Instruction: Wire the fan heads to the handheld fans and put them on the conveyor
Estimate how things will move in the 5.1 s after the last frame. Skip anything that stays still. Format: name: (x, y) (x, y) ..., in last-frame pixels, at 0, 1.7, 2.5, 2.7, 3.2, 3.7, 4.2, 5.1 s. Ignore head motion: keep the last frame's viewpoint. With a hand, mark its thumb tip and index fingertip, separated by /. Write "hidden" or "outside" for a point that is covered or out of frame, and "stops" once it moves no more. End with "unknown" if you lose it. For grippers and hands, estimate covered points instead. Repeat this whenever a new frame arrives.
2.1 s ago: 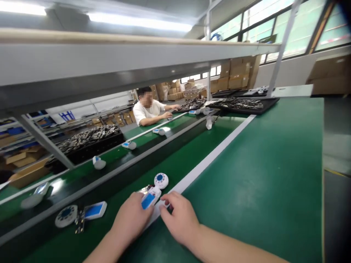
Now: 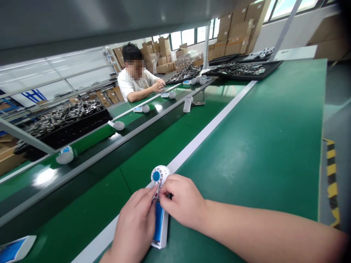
white handheld fan with blue battery: (160, 207) outside outside outside outside hidden hidden hidden
white handheld fan with blue battery: hidden (142, 119) (125, 220) (124, 217) (98, 235) (113, 225) (107, 248) (125, 240)
left hand: (154, 202)/(162, 187) (148, 194)/(147, 170) (149, 190)/(141, 172) (153, 205)/(147, 171) (141, 186)/(147, 175) (152, 197)/(156, 176) (150, 192)/(151, 177) (153, 196)/(158, 187)
right hand: (163, 192)/(164, 201) (149, 118)/(153, 117) (175, 196)/(175, 202) (167, 189)/(168, 186) (161, 183)/(159, 183) (159, 183)/(156, 181) (161, 194)/(157, 198) (163, 192)/(162, 197)

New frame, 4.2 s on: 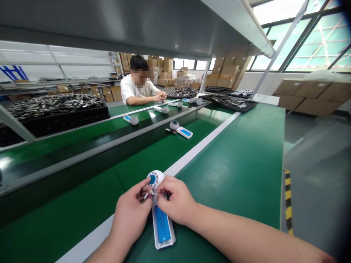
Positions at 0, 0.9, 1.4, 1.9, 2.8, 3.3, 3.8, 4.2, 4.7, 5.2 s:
white handheld fan with blue battery: (161, 212) (174, 207) (178, 208) (225, 224) (144, 177) (81, 177) stops
white handheld fan with blue battery: (180, 130) (180, 130) (180, 130) (180, 130) (180, 130) (180, 130) (150, 156) (184, 171) (189, 207) (173, 207)
left hand: (151, 194)/(152, 180) (154, 197)/(158, 189) (155, 198)/(161, 191) (155, 195)/(155, 186) (117, 173)/(112, 166) (124, 161)/(126, 155) (126, 154)/(120, 158) (141, 174)/(136, 170) (159, 204)/(156, 202) (157, 199)/(156, 205)
right hand: (161, 196)/(158, 199) (164, 194)/(163, 199) (160, 193)/(157, 198) (160, 195)/(156, 194) (161, 192)/(158, 187) (160, 192)/(157, 193) (158, 193)/(156, 195) (162, 180)/(160, 183) (162, 193)/(158, 196) (160, 204)/(159, 208)

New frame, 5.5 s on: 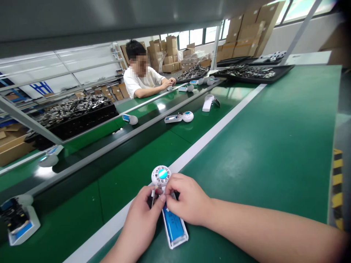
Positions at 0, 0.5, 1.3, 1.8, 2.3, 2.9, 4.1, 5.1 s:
white handheld fan with blue battery: (170, 208) (179, 203) (183, 207) (193, 220) outside hidden hidden hidden
white handheld fan with blue battery: (179, 118) (179, 118) (179, 118) (179, 118) (179, 118) (163, 167) (182, 226) (211, 248)
left hand: (164, 192)/(163, 192) (164, 200)/(168, 187) (164, 204)/(173, 190) (156, 193)/(156, 186) (132, 143)/(128, 134) (148, 169)/(138, 175) (161, 191)/(161, 183) (167, 199)/(171, 190)
right hand: (169, 196)/(168, 199) (172, 194)/(174, 197) (172, 192)/(172, 199) (168, 193)/(165, 192) (169, 191)/(162, 182) (170, 179)/(172, 184) (177, 191)/(176, 195) (176, 195)/(178, 198)

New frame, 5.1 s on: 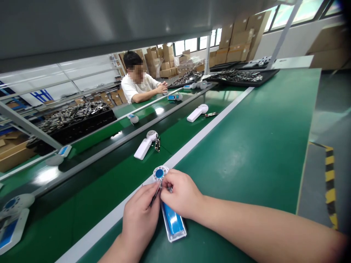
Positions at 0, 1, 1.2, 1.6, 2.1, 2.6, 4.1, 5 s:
white handheld fan with blue battery: (169, 205) (113, 178) (90, 185) outside stops
white handheld fan with blue battery: (146, 145) (146, 145) (146, 145) (118, 162) (154, 205) (146, 204) (158, 207) (156, 214)
left hand: (158, 193)/(162, 185) (106, 171)/(98, 167) unknown
right hand: (166, 189)/(167, 192) (162, 179)/(159, 176) (162, 182)/(157, 180) (164, 178)/(160, 180) (166, 182)/(161, 184) (160, 191)/(160, 189) (159, 194)/(160, 197) (159, 195)/(161, 200)

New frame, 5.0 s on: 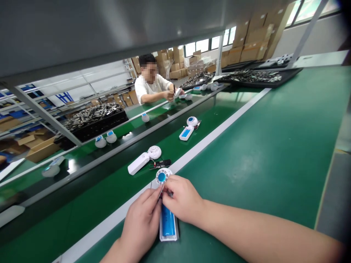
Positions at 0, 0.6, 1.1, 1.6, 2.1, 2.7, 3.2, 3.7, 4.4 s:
white handheld fan with blue battery: (167, 206) (101, 186) (3, 218) stops
white handheld fan with blue battery: (144, 159) (144, 159) (128, 171) (163, 212) (167, 219) (166, 217) (167, 223) (168, 223) (113, 192)
left hand: (159, 201)/(167, 185) (98, 175)/(92, 168) (128, 180)/(125, 168) (163, 202)/(165, 216) (132, 211)/(152, 194) (143, 224)/(148, 196) (157, 209)/(162, 202) (158, 218)/(164, 197) (101, 189)/(95, 180)
right hand: (167, 192)/(170, 198) (165, 187)/(162, 178) (168, 184)/(164, 181) (165, 189)/(164, 193) (166, 198)/(162, 200) (167, 203)/(164, 204) (167, 205)/(166, 209) (167, 203)/(167, 209) (162, 198)/(157, 187)

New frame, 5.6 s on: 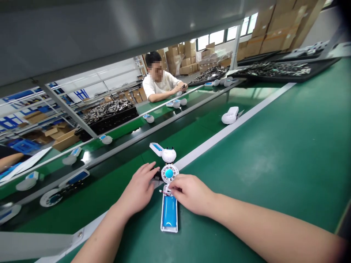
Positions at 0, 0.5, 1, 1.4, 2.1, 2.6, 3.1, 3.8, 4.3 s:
white handheld fan with blue battery: (169, 199) (170, 199) (173, 208) (175, 208) (174, 210) (151, 170) (137, 144) stops
white handheld fan with blue battery: (163, 152) (163, 152) (163, 152) (163, 152) (163, 152) (163, 152) (102, 185) (168, 206) (167, 210)
left hand: (153, 181)/(160, 170) (155, 195)/(155, 197) (165, 198)/(168, 193) (166, 199)/(171, 194) (166, 207)/(172, 190) (141, 167)/(138, 161) (106, 185)/(95, 183) (156, 188)/(150, 179) (153, 202)/(149, 203)
right hand: (173, 190)/(168, 193) (175, 190)/(171, 192) (173, 196)/(172, 199) (174, 196)/(174, 201) (171, 196)/(173, 203) (173, 183)/(169, 177) (172, 188)/(168, 184) (170, 194)/(172, 196) (165, 199)/(161, 197)

